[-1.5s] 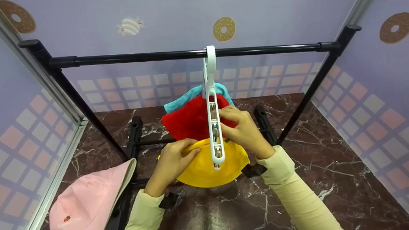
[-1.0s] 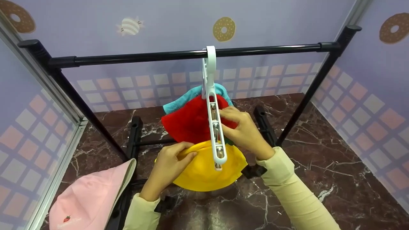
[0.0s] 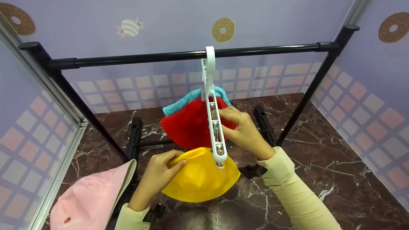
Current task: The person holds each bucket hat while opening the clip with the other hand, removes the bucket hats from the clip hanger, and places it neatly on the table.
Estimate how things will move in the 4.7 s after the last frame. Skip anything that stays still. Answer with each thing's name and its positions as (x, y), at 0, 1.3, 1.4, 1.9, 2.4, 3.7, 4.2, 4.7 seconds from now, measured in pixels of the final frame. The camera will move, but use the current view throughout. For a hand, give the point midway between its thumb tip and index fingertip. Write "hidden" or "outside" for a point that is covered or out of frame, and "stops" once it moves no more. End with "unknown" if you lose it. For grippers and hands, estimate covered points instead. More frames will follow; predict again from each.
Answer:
yellow bucket hat: (200, 175) (189, 183) (188, 184) (182, 189) (176, 192) (175, 203) (178, 204) (179, 205)
white clip hanger: (213, 105) (223, 103) stops
left hand: (185, 157) (173, 165) (172, 166) (164, 170) (156, 172) (154, 184) (155, 187) (156, 189)

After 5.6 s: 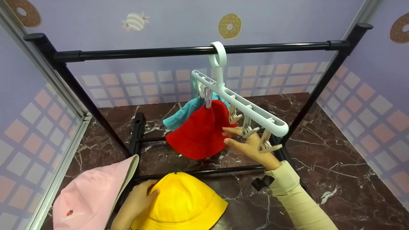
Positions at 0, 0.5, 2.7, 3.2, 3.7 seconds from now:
left hand: (156, 183) (157, 179) (188, 124) (192, 119) unknown

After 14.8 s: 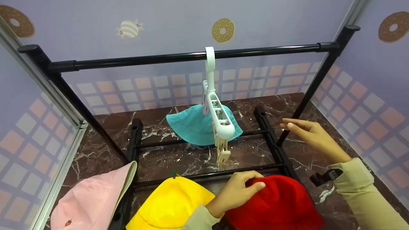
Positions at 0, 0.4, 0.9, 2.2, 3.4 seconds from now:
left hand: (264, 180) (259, 175) (258, 173) (254, 166) (216, 137)
right hand: (283, 120) (281, 123) (278, 125) (271, 126) (252, 115)

